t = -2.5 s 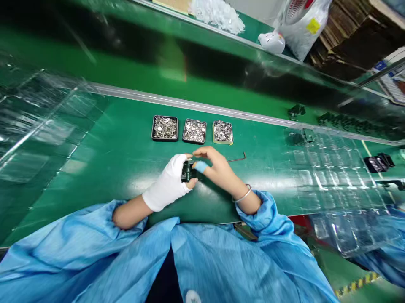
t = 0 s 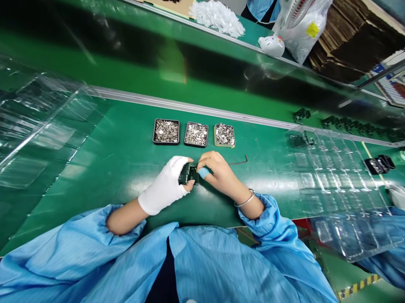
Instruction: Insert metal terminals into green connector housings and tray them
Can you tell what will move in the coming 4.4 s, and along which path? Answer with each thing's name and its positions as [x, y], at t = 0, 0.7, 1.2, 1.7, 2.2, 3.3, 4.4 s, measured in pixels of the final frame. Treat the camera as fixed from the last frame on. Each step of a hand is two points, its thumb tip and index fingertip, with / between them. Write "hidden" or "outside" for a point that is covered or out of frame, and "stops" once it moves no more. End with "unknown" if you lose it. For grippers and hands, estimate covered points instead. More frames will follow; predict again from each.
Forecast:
green connector housing: [189, 174] [188, 175] [189, 177] [187, 184] [196, 169] [195, 175] [194, 174]
left hand: [192, 177]/[193, 162] [191, 180]/[191, 164] [195, 183]/[191, 161] [185, 173]/[188, 171] [190, 178]/[186, 154] [190, 184]/[190, 166] [194, 183]/[194, 162]
right hand: [200, 170]/[198, 172] [202, 172]/[196, 172] [203, 172]/[195, 170] [198, 177]/[188, 174] [217, 168]/[210, 165] [214, 176]/[206, 176] [210, 170]/[202, 166]

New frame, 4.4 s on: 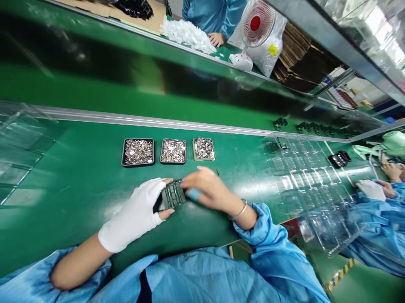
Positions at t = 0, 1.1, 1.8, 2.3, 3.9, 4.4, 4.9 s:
green connector housing: [173, 194] [167, 199] [174, 197] [222, 114] stops
green connector housing: hidden hidden hidden hidden hidden [59, 202] [169, 197]
left hand: [174, 204]/[172, 180] [165, 197]/[164, 199] [171, 184]/[173, 182] [144, 176]/[137, 164] outside [46, 232]/[98, 210] [129, 150]/[130, 154]
right hand: [189, 188]/[181, 184] [176, 197]/[168, 198] [176, 188]/[173, 185] [184, 189]/[183, 171] [211, 174]/[209, 174] [155, 207]/[146, 175] [178, 211]/[168, 178]

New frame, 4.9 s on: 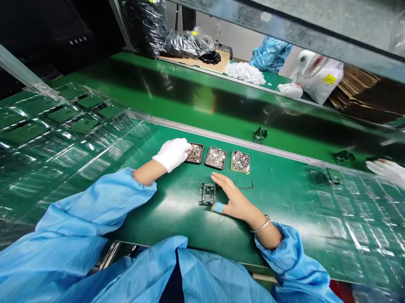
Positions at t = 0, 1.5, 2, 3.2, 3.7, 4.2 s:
right hand: [211, 209]/[210, 178] [213, 200]/[214, 197] [221, 192]/[218, 192] [217, 198]/[212, 196] [216, 200]/[212, 197] [219, 187]/[214, 185]

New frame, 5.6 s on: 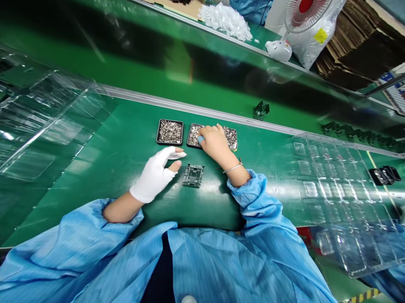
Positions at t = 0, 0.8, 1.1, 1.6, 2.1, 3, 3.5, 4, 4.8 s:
green connector housing: [193, 175] [193, 175] [193, 175] [193, 175] [193, 175] [192, 180] [191, 188] [193, 180] [191, 182]
left hand: [182, 161]/[182, 152] [178, 159]/[180, 157] [181, 161]/[182, 162] [186, 174]/[179, 178] [194, 192]/[183, 196] [194, 184]/[195, 169] [188, 178]/[189, 178] [189, 174]/[191, 162] [186, 191]/[189, 172]
right hand: [204, 137]/[199, 136] [211, 138]/[204, 136] [187, 157]/[185, 159] [183, 175]/[183, 174] [193, 192]/[190, 192] [206, 178]/[199, 177] [202, 184]/[193, 181] [207, 176]/[201, 174] [211, 184]/[204, 182]

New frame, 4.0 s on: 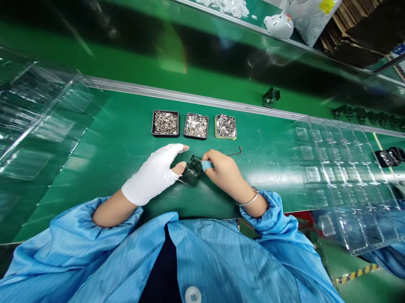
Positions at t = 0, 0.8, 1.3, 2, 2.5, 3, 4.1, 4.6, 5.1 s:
green connector housing: [192, 171] [191, 173] [191, 174] [189, 171] [199, 167] [200, 172] [198, 170] [200, 173] [202, 148]
left hand: [187, 165]/[189, 153] [186, 183]/[188, 164] [187, 183]/[187, 164] [192, 182]/[185, 154] [193, 174]/[192, 153] [195, 175]/[194, 155] [197, 164]/[202, 159] [197, 161]/[198, 153] [170, 147]/[170, 143]
right hand: [207, 166]/[201, 164] [211, 174]/[204, 173] [211, 178]/[204, 178] [203, 165]/[203, 166] [236, 133]/[229, 132] [231, 130]/[228, 132] [206, 166]/[202, 165] [203, 164]/[200, 159] [205, 155]/[209, 131]

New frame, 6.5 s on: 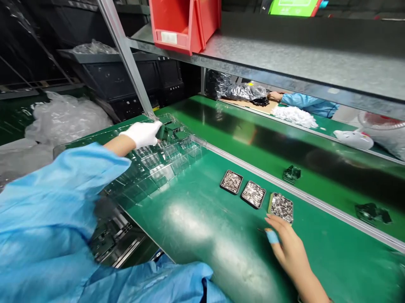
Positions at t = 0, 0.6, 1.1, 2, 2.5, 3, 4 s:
green connector housing: [163, 132] [242, 233] [243, 238] stops
left hand: [166, 133]/[160, 128] [224, 196]/[224, 194] [229, 182]/[227, 182] [231, 181]/[228, 183] [232, 179]/[227, 181] [251, 240]/[238, 243] [241, 262]/[239, 230]
right hand: [269, 230]/[263, 220] [235, 247]/[239, 215] [255, 243]/[259, 219] [255, 239]/[256, 219] [257, 238]/[257, 220] [247, 249]/[238, 239] [262, 256]/[261, 259]

